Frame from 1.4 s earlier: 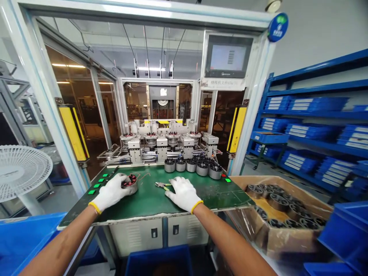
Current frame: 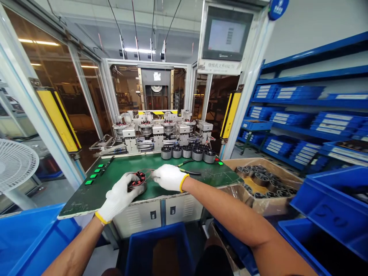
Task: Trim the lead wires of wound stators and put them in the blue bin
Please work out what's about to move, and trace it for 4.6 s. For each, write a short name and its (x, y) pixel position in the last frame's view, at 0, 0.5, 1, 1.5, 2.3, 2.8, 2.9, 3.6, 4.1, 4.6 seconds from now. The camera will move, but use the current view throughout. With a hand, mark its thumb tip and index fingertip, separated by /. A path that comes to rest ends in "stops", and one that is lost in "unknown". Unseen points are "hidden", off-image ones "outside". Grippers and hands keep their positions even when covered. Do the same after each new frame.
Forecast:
copper-wound stator with lead wires: (137, 183) (142, 177) (144, 179) (144, 182) (142, 179) (141, 183) stops
left hand: (142, 185)/(138, 183) (148, 178)/(147, 176) (146, 177)/(151, 176) (147, 178)/(150, 177) (146, 179)/(148, 173) (144, 183)/(141, 173) (145, 176)/(142, 166) (136, 175)/(138, 174) (135, 175)/(133, 176) (133, 176)/(132, 176)
right hand: (156, 180)/(154, 179) (161, 175)/(161, 176) (156, 183)/(155, 181) (149, 187)/(154, 190) (166, 163)/(165, 166) (153, 173)/(153, 174) (151, 171)/(152, 170) (172, 161)/(171, 157) (148, 178)/(144, 175) (173, 178)/(173, 180)

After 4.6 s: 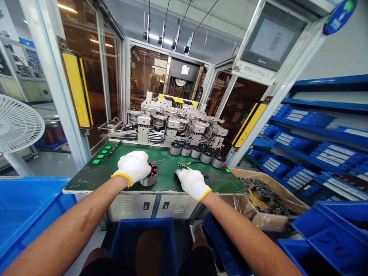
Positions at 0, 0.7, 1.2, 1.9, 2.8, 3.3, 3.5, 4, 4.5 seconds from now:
left hand: (146, 166)/(144, 165) (124, 172)/(137, 167) (115, 146)/(111, 146) (156, 181)/(161, 170) (163, 175)/(160, 170) (161, 177)/(162, 168) (154, 192)/(162, 190) (141, 197)/(155, 190) unknown
right hand: (183, 176)/(182, 177) (141, 200)/(139, 194) (148, 206)/(145, 198) (175, 158)/(168, 158) (149, 205)/(150, 198) (177, 184)/(176, 183) (179, 179)/(177, 179) (171, 172)/(170, 172) (162, 192)/(160, 191)

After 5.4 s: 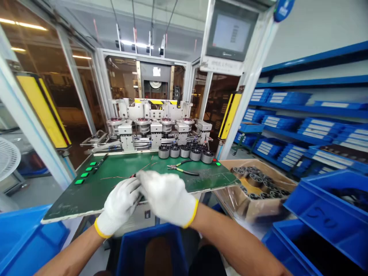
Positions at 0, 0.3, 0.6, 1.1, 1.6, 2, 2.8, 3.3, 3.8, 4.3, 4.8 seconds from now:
left hand: (138, 194)/(144, 188) (143, 187)/(145, 184) (144, 185)/(150, 182) (144, 186)/(145, 176) (141, 185)/(143, 169) (143, 186)/(143, 169) (142, 189)/(145, 170) (142, 188)/(144, 170) (142, 189)/(145, 170) (140, 191)/(146, 172) (137, 194)/(145, 174)
right hand: (144, 191)/(141, 180) (160, 196)/(159, 195) (145, 198)/(148, 195) (154, 196)/(154, 194) (138, 194)/(140, 177) (149, 184)/(151, 185) (144, 181)/(146, 186) (147, 184)/(150, 188) (144, 187)/(148, 187) (148, 192)/(147, 188) (140, 208)/(136, 216)

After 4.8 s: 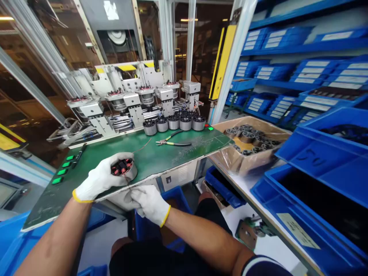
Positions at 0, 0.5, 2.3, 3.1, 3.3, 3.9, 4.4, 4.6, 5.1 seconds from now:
copper-wound stator with lead wires: (124, 169) (123, 172) (124, 176) (123, 168) stops
left hand: (125, 179)/(130, 156) (134, 159)/(117, 147) (126, 161)/(127, 155) (132, 172)/(132, 156) (134, 169)/(133, 156) (133, 169)/(134, 155) (134, 171)/(133, 156) (131, 173)/(130, 153) (138, 186)/(143, 182)
right hand: (131, 191)/(130, 198) (168, 220)/(167, 227) (89, 151)/(97, 149) (135, 185)/(139, 184) (138, 181)/(138, 181) (146, 160)/(137, 152) (145, 167)/(143, 165) (144, 167)/(144, 165) (142, 165)/(140, 163)

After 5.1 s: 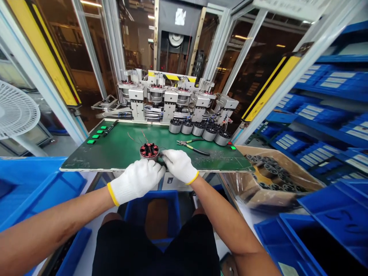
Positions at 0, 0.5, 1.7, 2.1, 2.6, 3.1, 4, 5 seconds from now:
left hand: (154, 172)/(158, 171) (144, 175)/(152, 169) (157, 145)/(159, 142) (150, 163)/(155, 157) (154, 157)/(156, 154) (153, 160)/(156, 154) (154, 158)/(154, 141) (153, 160)/(154, 142)
right hand: (163, 156)/(160, 154) (163, 156)/(160, 151) (155, 174)/(156, 172) (153, 177)/(155, 175) (162, 168)/(163, 166) (167, 161)/(164, 155) (155, 156)/(158, 143) (164, 145)/(163, 159)

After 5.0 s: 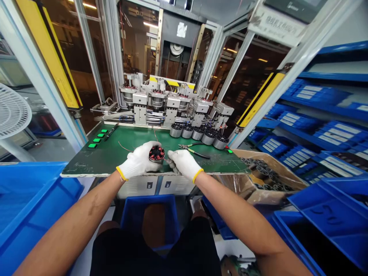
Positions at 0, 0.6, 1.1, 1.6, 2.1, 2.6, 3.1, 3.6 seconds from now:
right hand: (169, 149)/(169, 163) (162, 167)/(161, 172) (157, 177)/(150, 185) (173, 155)/(168, 146) (179, 169)/(176, 168) (173, 142)/(168, 137) (165, 161)/(157, 161) (167, 143)/(160, 145)

